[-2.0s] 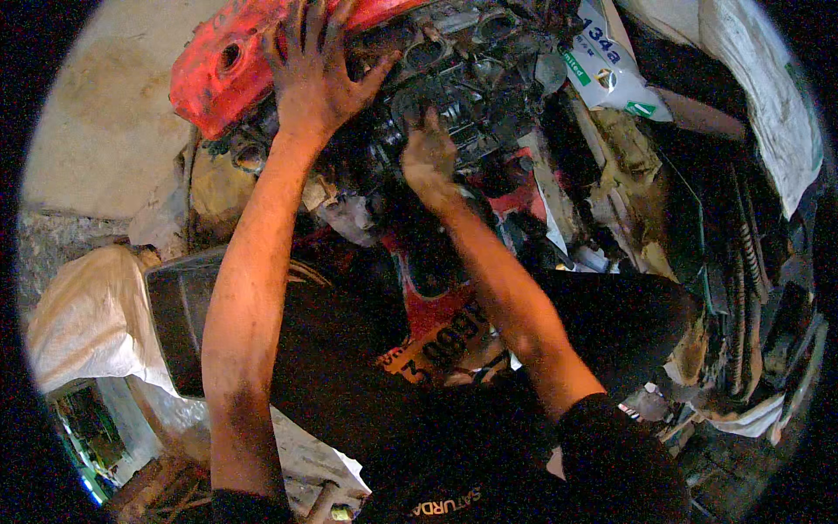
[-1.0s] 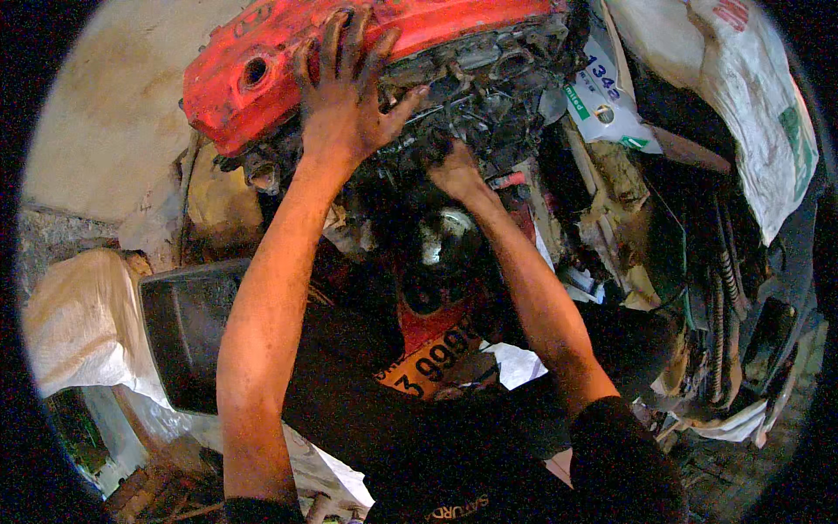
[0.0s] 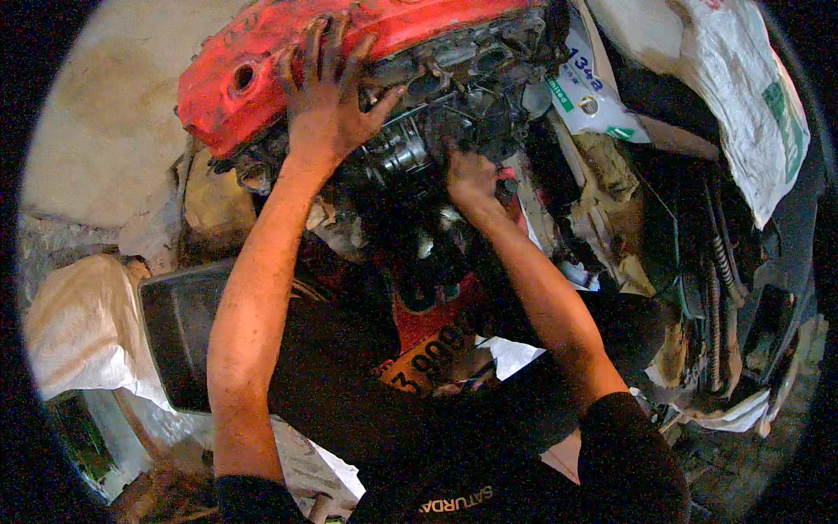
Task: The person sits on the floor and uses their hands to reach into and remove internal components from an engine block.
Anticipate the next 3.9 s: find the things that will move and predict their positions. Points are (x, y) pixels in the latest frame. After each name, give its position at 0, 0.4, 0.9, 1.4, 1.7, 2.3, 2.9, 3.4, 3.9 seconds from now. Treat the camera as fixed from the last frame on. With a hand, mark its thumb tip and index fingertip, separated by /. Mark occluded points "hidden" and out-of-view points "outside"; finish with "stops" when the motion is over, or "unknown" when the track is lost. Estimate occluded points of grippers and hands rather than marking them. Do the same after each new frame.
dark greasy rag: (454, 131) (416, 134) (413, 153) (422, 140) (413, 142) (412, 144) (418, 142) (408, 167) (423, 198)
right hand: (454, 175)/(453, 153) (430, 183)/(428, 156) (401, 170)/(408, 148) (414, 165)/(426, 138) (410, 163)/(414, 135) (415, 168)/(420, 145) (419, 164)/(417, 139) (403, 175)/(409, 137) (429, 197)/(436, 172)

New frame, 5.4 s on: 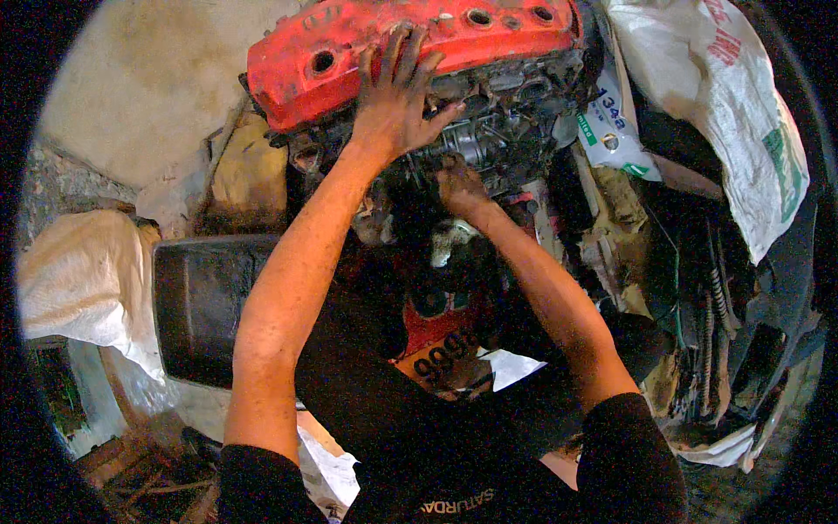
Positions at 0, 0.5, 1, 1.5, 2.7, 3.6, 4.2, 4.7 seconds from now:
dark greasy rag: (433, 173) (429, 176) (469, 169) (480, 162) (481, 152) (475, 145) (546, 259) (484, 274)
left hand: (459, 107)/(436, 55) (457, 110)/(436, 56) (467, 107)/(452, 52) (464, 109)/(447, 53) (453, 106)/(441, 57) (454, 106)/(443, 59) (497, 185)/(504, 169) (442, 252)/(445, 234)
right hand: (445, 186)/(444, 176) (435, 197)/(431, 178) (468, 192)/(472, 176) (468, 188)/(480, 161) (484, 172)/(482, 161) (472, 166)/(484, 150) (542, 256)/(541, 241) (487, 270)/(489, 257)

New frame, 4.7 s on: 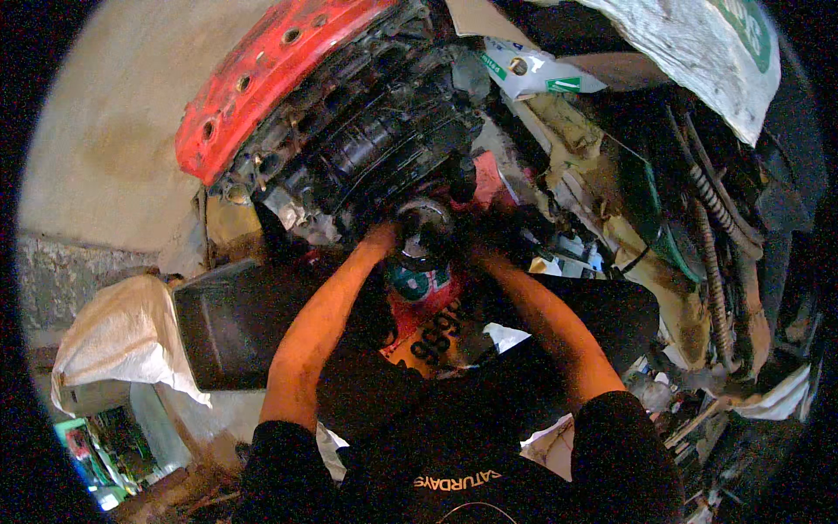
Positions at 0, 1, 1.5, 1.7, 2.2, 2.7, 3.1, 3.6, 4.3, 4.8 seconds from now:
dark greasy rag: (461, 245) (356, 192) (367, 154) (365, 159) (362, 160) (362, 150) (356, 158) (349, 166) (351, 159) (358, 166)
left hand: (402, 235)/(403, 217) (340, 186)/(340, 191) (323, 193)/(325, 193) (342, 218)/(343, 217) (348, 217)/(348, 214) (330, 216)/(337, 206) (311, 232)/(328, 207) (301, 233)/(310, 209) (316, 223)/(323, 210) (311, 221)/(323, 208)
right hand: (461, 241)/(462, 228) (360, 205)/(349, 174) (363, 169)/(371, 157) (359, 170)/(373, 161) (357, 174)/(358, 158) (355, 164)/(359, 149) (355, 167)/(358, 157) (356, 175)/(360, 163) (355, 170)/(358, 155) (371, 172)/(363, 158)

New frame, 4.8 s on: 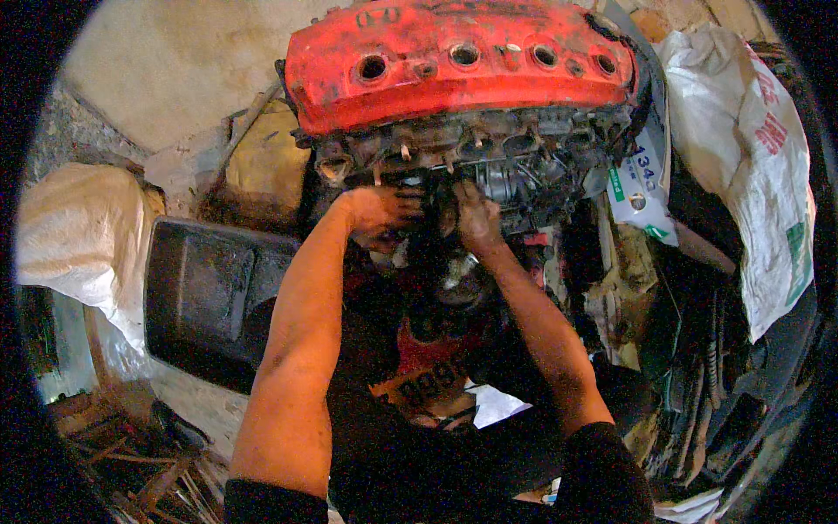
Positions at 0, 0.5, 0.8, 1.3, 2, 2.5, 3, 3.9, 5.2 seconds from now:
dark greasy rag: (453, 199) (476, 188) (453, 199) (483, 187) (467, 194) (462, 193) (458, 194) (451, 178) (453, 188)
left hand: (386, 234)/(402, 224) (379, 237)/(405, 224) (381, 237)/(399, 224) (381, 243)/(408, 221) (381, 244)/(400, 227) (378, 253)/(402, 227) stops
right hand: (464, 213)/(463, 195) (464, 208)/(462, 190) (466, 199)/(461, 185) (469, 211)/(463, 189) (458, 206)/(468, 191) (445, 203)/(457, 189) (442, 199)/(455, 178) (443, 203)/(450, 184) (435, 198)/(453, 179)

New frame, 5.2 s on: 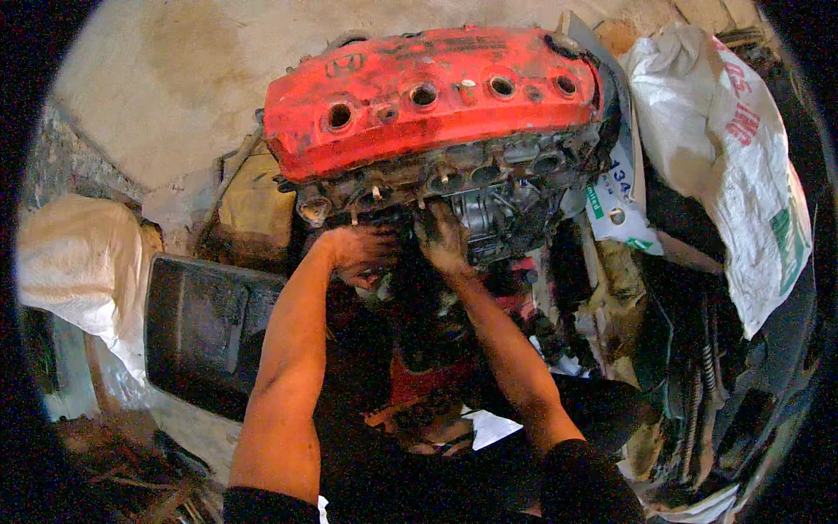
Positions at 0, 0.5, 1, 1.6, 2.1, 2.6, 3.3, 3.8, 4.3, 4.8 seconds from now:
dark greasy rag: (429, 221) (431, 224) (425, 226) (432, 214) (430, 220) (453, 225) (458, 213) (462, 226) (455, 226) (461, 217)
left hand: (364, 288)/(389, 260) (363, 286)/(380, 259) (365, 284)/(386, 258) (362, 284)/(388, 261) (368, 271)/(392, 255) (374, 270)/(398, 231) (411, 280)/(415, 272) (417, 252)/(425, 236) (407, 248)/(419, 230) (404, 236)/(416, 216)
right hand: (413, 233)/(428, 213) (424, 230)/(436, 217) (419, 227)/(432, 212) (418, 221)/(428, 208) (418, 225)/(428, 212) (437, 228)/(452, 224) (441, 221)/(450, 213) (454, 225)/(461, 217) (449, 230)/(459, 213) (464, 241)/(449, 220)

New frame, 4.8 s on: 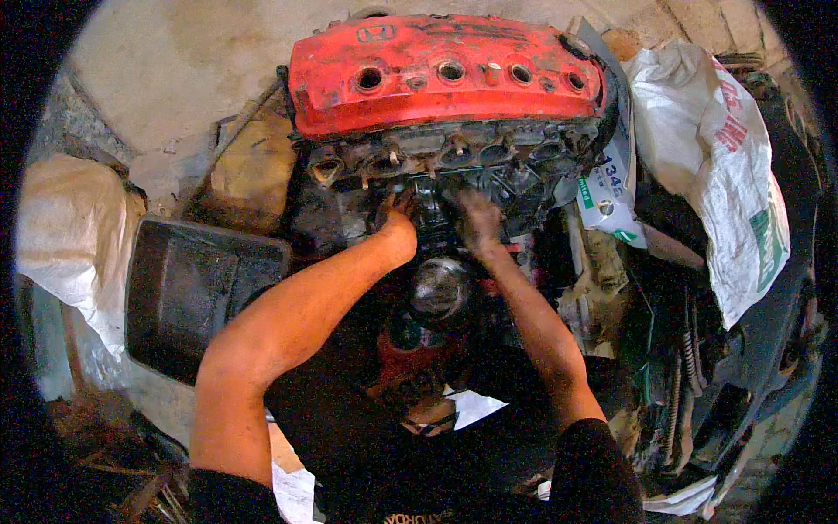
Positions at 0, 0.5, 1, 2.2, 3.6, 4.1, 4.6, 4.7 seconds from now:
dark greasy rag: (461, 196) (457, 199) (454, 201) (447, 209) (495, 201) (494, 213) (473, 215) (475, 230)
left hand: (405, 210)/(418, 191) (421, 236)/(423, 214) (423, 239)/(430, 221) (435, 229)/(445, 214) (404, 248)/(400, 242) (489, 203)/(482, 190) (458, 222)/(463, 216) (452, 227)/(460, 224)
right hand: (462, 220)/(450, 198) (460, 220)/(443, 203) (460, 211)/(451, 191) (463, 217)/(451, 198) (475, 202)/(485, 199) (509, 216)/(499, 209) (486, 230)/(491, 212) (469, 238)/(476, 226)

